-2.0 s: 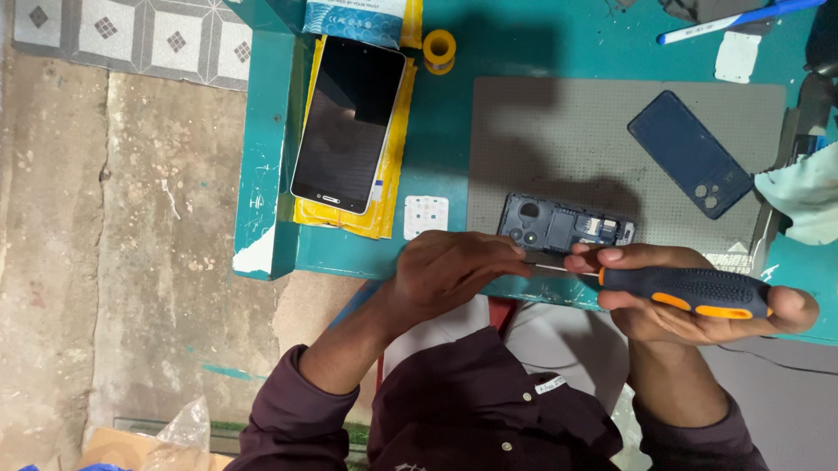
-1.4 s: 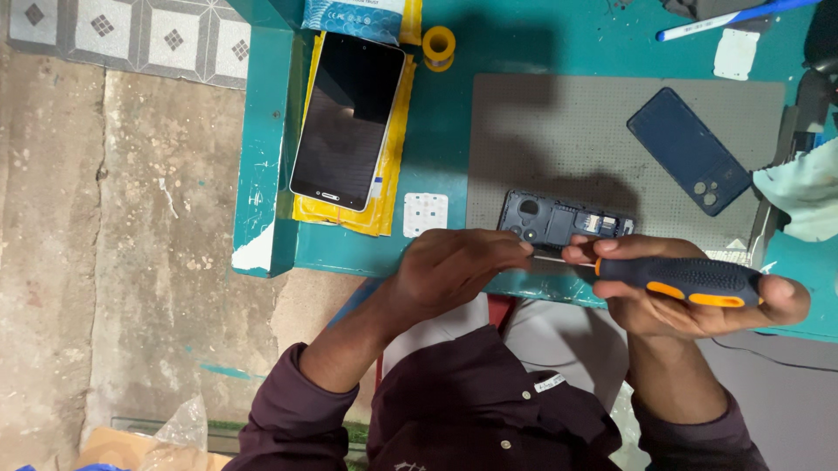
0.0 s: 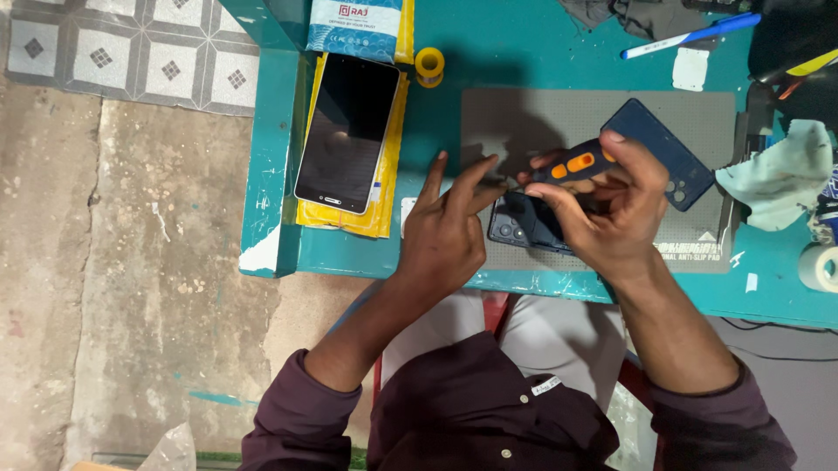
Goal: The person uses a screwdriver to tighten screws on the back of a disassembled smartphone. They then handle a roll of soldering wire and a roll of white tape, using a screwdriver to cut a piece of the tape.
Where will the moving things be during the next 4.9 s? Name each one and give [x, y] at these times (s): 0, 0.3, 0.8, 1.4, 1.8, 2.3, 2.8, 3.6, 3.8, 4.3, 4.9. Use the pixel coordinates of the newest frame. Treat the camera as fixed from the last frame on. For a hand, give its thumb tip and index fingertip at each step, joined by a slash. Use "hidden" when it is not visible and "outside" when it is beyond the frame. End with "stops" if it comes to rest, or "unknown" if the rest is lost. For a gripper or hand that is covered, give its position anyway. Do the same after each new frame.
black and orange screwdriver: [570, 165] [561, 169] [530, 173] [536, 187] [520, 204] [525, 188] [513, 188] [528, 181] [529, 177] [524, 181] [522, 183]
left hand: [466, 214]/[490, 158] [467, 211]/[491, 160] [490, 206]/[497, 167] [496, 215]/[501, 195] [501, 214]/[502, 200] [492, 213]/[503, 195] [485, 209]/[497, 195] [471, 207]/[491, 181] [408, 185]/[339, 151] [410, 185]/[335, 143] [403, 188]/[320, 153]
right hand: [535, 187]/[606, 137] [530, 190]/[595, 139] [517, 206]/[545, 148] [510, 220]/[532, 174] [503, 239]/[516, 183] [515, 208]/[524, 160] [505, 210]/[523, 159] [509, 202]/[534, 152] [507, 198]/[540, 147] [504, 204]/[537, 149] [509, 202]/[533, 152]

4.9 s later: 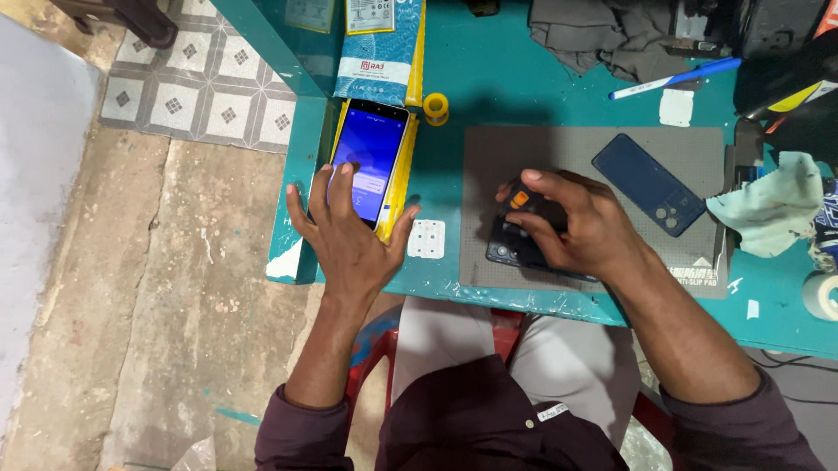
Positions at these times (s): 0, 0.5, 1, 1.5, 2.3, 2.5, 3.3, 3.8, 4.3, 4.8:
left hand: [417, 206]/[348, 170] [401, 216]/[328, 188] [501, 273]/[476, 207] [508, 269]/[473, 189] stops

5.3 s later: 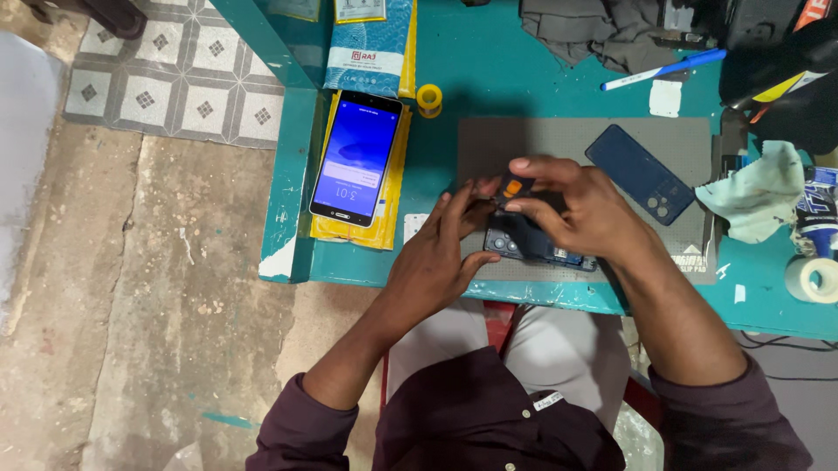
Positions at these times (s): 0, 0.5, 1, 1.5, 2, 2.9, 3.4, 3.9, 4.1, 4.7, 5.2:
left hand: [498, 261]/[464, 184] [497, 261]/[460, 185] [499, 260]/[466, 184] [497, 260]/[463, 186] [498, 259]/[464, 185] [497, 259]/[463, 183] [486, 210]/[490, 199] [478, 208]/[492, 206] [474, 212]/[492, 203] [477, 206]/[493, 197] [496, 251]/[488, 199]
right hand: [510, 208]/[512, 157] [492, 223]/[509, 171] [480, 224]/[501, 166] [499, 212]/[514, 171] [487, 214]/[525, 153] [488, 225]/[513, 164] [485, 224]/[514, 164] [493, 210]/[510, 170] [485, 224]/[504, 170] stops

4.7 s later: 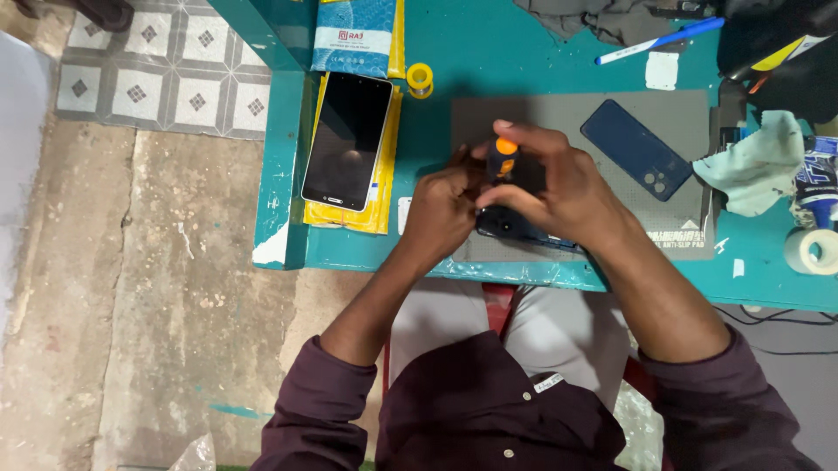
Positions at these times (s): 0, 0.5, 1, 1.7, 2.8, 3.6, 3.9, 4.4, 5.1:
black and orange screwdriver: [504, 162] [516, 166] [517, 176] [501, 171] [502, 172] [501, 159] [513, 165] [499, 169] [671, 139]
left hand: [476, 189]/[492, 179] [496, 234]/[487, 181] [499, 244]/[489, 183] [500, 243]/[485, 182] [499, 241]/[483, 184] [499, 242]/[484, 179] [498, 243]/[483, 181] [489, 239]/[485, 183] [497, 240]/[488, 176]
right hand: [484, 205]/[509, 130] [485, 201]/[518, 129] [496, 197]/[502, 144] [481, 205]/[501, 138] [498, 191]/[495, 147] [479, 188]/[512, 128] [503, 185]/[518, 136] [472, 184]/[508, 137] [647, 158]/[718, 77]

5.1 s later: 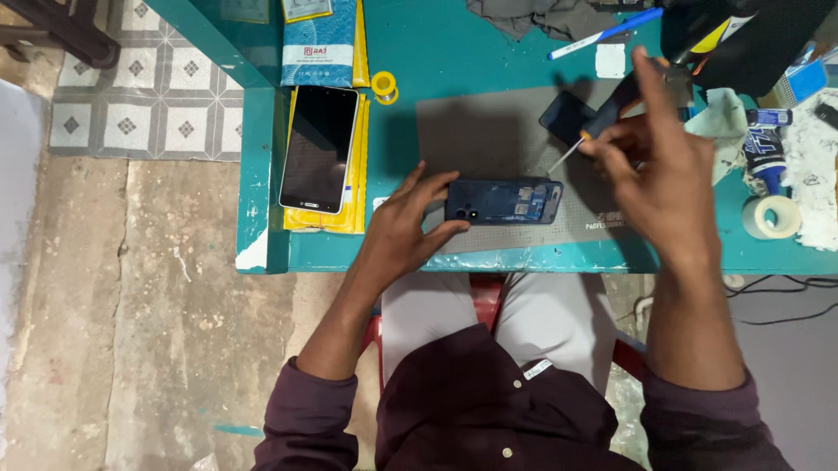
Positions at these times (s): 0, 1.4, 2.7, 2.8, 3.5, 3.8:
black and orange screwdriver: [606, 118] [693, 95] [674, 103] stops
dark blue phone body: [504, 201] [472, 203] [482, 208] [484, 208] [487, 214] [491, 214]
dark blue phone back cover: [576, 124] [576, 124] [476, 206] [481, 204] [484, 209] [487, 210]
left hand: [468, 232]/[451, 171] [442, 186]/[439, 153] [456, 187]/[456, 155] [464, 198]/[456, 157] [473, 209]/[465, 167] [479, 219]/[466, 163]
right hand: [593, 139]/[640, 57] [691, 112]/[719, 109] [509, 187]/[466, 182] [513, 189]/[467, 182] [496, 180]/[487, 150] [500, 185]/[489, 155]

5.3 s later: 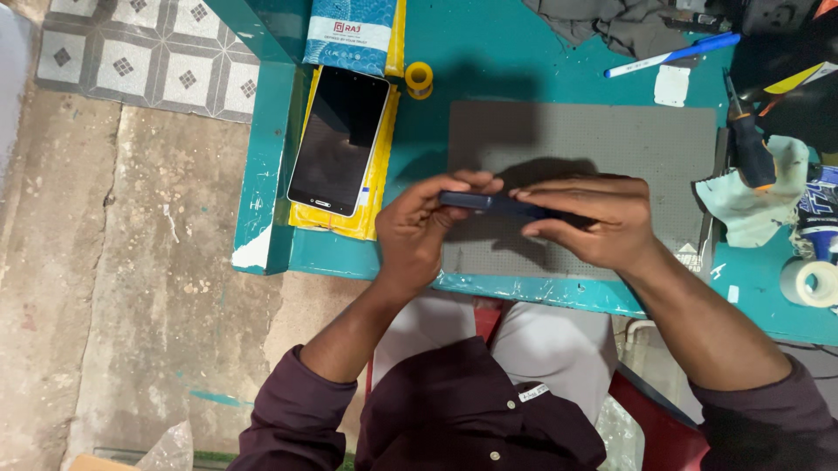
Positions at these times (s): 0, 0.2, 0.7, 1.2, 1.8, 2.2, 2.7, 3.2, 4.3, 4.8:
dark blue phone body: [511, 207] [513, 192] [517, 200] [510, 208] [502, 228] [514, 198] [538, 205] [542, 198] [495, 192] [522, 182]
dark blue phone back cover: [511, 211] [513, 196] [516, 203] [509, 213] [501, 233] [513, 206] [536, 216] [540, 208] [493, 198] [519, 192]
left hand: [466, 209]/[468, 187] [486, 218]/[471, 179] [495, 216]/[485, 194] [493, 223]/[482, 200] [503, 239]/[486, 218] [490, 221]/[474, 204] [523, 222]/[530, 198] [524, 211]/[520, 187] [460, 199]/[470, 183] [491, 194]/[488, 177]
right hand: [526, 227]/[527, 198] [529, 206]/[540, 173] [528, 206]/[530, 185] [511, 218]/[526, 193] [507, 233]/[523, 209] [556, 193]/[569, 169] [535, 227]/[549, 195] [546, 215]/[558, 178] [505, 205]/[514, 177] [519, 201]/[531, 174]

